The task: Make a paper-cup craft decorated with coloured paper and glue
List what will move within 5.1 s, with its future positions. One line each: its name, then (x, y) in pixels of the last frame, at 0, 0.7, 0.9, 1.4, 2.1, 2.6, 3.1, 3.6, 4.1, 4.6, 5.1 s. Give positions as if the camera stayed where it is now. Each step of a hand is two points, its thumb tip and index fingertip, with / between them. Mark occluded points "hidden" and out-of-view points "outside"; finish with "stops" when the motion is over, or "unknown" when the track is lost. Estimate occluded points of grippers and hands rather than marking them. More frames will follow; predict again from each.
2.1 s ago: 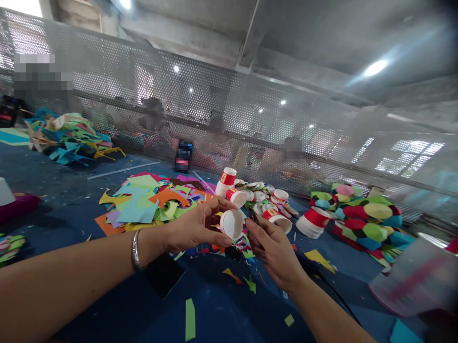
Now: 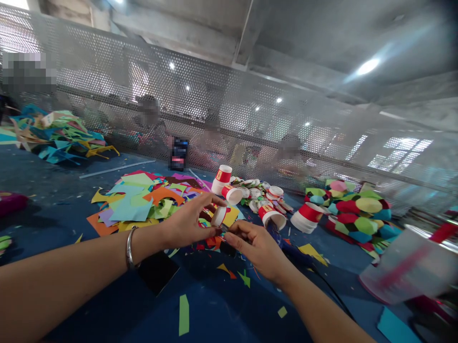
white cut-off paper cup base: (218, 215) (218, 217) (218, 218) (214, 219) (216, 242) (216, 244) (218, 240) (219, 225) (222, 229) stops
small dark scissors: (229, 231) (231, 229) (231, 230) (234, 224) (236, 226) (239, 226) (244, 223) (238, 221) (239, 227) stops
left hand: (219, 231)/(226, 208) (214, 231)/(229, 212) (214, 231)/(230, 212) (218, 220)/(220, 223) (223, 244)/(216, 249) (231, 244)/(222, 249) (234, 240)/(224, 246) (229, 222)/(226, 227) (230, 231)/(228, 234) (229, 232)/(225, 238) (227, 231)/(221, 238)
right hand: (225, 234)/(232, 244) (229, 228)/(235, 242) (228, 229)/(235, 243) (229, 228)/(234, 237) (225, 237)/(228, 239) (228, 235)/(230, 240) (232, 229)/(234, 236) (237, 222)/(231, 227) (233, 230)/(236, 236) (232, 232)/(240, 241) (232, 230)/(238, 242)

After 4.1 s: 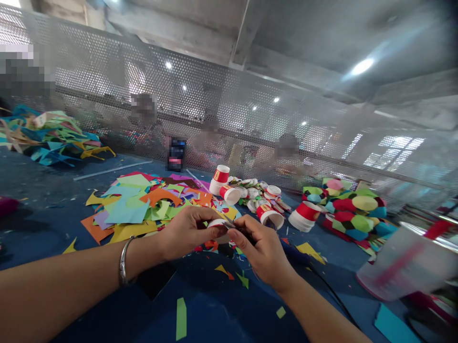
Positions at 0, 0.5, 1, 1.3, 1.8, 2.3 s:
left hand: (227, 232)/(226, 235) (227, 233)/(222, 239) (225, 232)/(218, 239) (225, 231)/(216, 240) (225, 227)/(220, 233) (228, 226)/(220, 220)
right hand: (230, 231)/(233, 237) (230, 232)/(238, 242) (229, 230)/(236, 243) (229, 230)/(236, 243) (235, 220)/(242, 238) (230, 223)/(231, 232)

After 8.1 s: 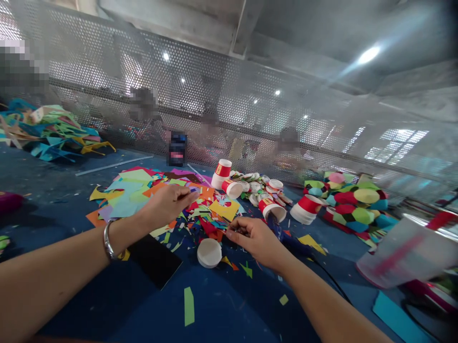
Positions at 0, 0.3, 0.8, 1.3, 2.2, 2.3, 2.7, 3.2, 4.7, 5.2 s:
white cut-off paper cup base: (209, 252) (209, 252) (209, 252) (211, 246) (215, 216) (216, 216) (213, 215) (212, 220) (209, 247) (209, 247)
small dark scissors: (236, 231) (235, 223) (234, 221) (234, 224) (235, 217) (235, 216) (236, 220) (233, 222) (237, 218) (238, 220)
left hand: (200, 195)/(185, 208) (198, 187)/(190, 210) (209, 219)/(200, 223) (207, 232)/(209, 231) (212, 219)/(209, 213) (213, 218)/(209, 213) (210, 219)/(210, 217) (213, 224)/(210, 225) (202, 204)/(195, 214) (185, 187)/(184, 195)
right hand: (225, 232)/(229, 238) (228, 224)/(233, 233) (228, 224)/(231, 230) (228, 225)/(231, 231) (230, 218)/(230, 225) (231, 219)/(230, 224) (227, 225)/(232, 228) (226, 229)/(236, 237) (230, 220)/(239, 229) (231, 221)/(241, 230)

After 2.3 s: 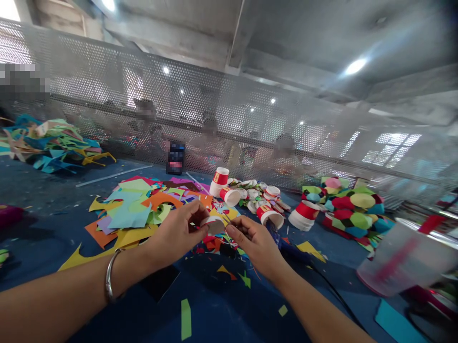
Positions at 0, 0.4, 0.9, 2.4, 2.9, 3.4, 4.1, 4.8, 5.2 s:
white cut-off paper cup base: (213, 224) (210, 223) (209, 229) (207, 256) stops
green paper scrap: hidden hidden hidden hidden hidden hidden (159, 218) (180, 222) (174, 219)
left hand: (210, 226)/(206, 222) (207, 227)/(207, 226) (210, 232)/(207, 233) (199, 212)/(193, 222) (182, 196)/(182, 204) (168, 198)/(170, 197) (173, 196)/(176, 195) (186, 208)/(184, 212) (165, 197)/(169, 193)
right hand: (227, 227)/(227, 232) (224, 233)/(229, 236) (222, 237)/(233, 245) (226, 227)/(236, 237) (228, 229)/(238, 237) (229, 236)/(237, 241) stops

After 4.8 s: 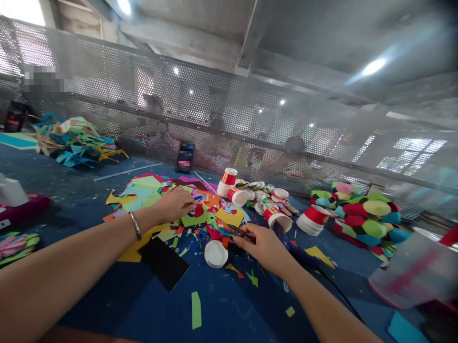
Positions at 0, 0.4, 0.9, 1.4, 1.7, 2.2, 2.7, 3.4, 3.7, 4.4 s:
purple paper piece: (124, 218) (124, 218) (124, 218) (124, 218) (124, 218) (124, 218) (124, 218) (135, 206) (161, 180) (216, 204)
light blue paper piece: (147, 217) (147, 217) (147, 217) (147, 217) (147, 217) (143, 213) (153, 208) (166, 204) stops
left hand: (196, 207)/(193, 210) (176, 194)/(179, 191) (161, 194)/(159, 192) (164, 204)/(164, 194) (159, 210)/(165, 192) (156, 199)/(158, 188) unknown
right hand: (236, 237)/(243, 241) (236, 237)/(242, 242) (235, 238)/(243, 243) (235, 238)/(243, 244) (235, 237)/(241, 242) (235, 238)/(241, 241) (235, 237)/(241, 242) (235, 237)/(242, 241) (234, 232)/(242, 238) (235, 227)/(235, 232)

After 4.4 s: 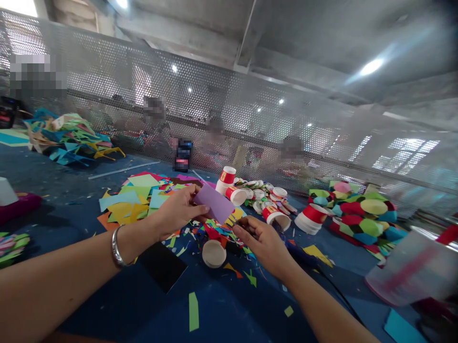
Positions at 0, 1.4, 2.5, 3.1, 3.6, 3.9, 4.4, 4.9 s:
purple paper piece: (214, 203) (222, 215) (221, 219) (223, 221) (223, 222) (224, 221) (225, 222) (227, 227)
left hand: (214, 208)/(210, 197) (224, 221)/(220, 211) (226, 223)/(221, 213) (226, 227)/(226, 216) (226, 229)/(223, 218) (227, 219)/(227, 216) (228, 221)/(229, 219) (232, 228)/(231, 226)
right hand: (233, 227)/(234, 231) (233, 227)/(240, 240) (234, 229)/(240, 243) (234, 229)/(243, 245) (234, 229)/(235, 244) stops

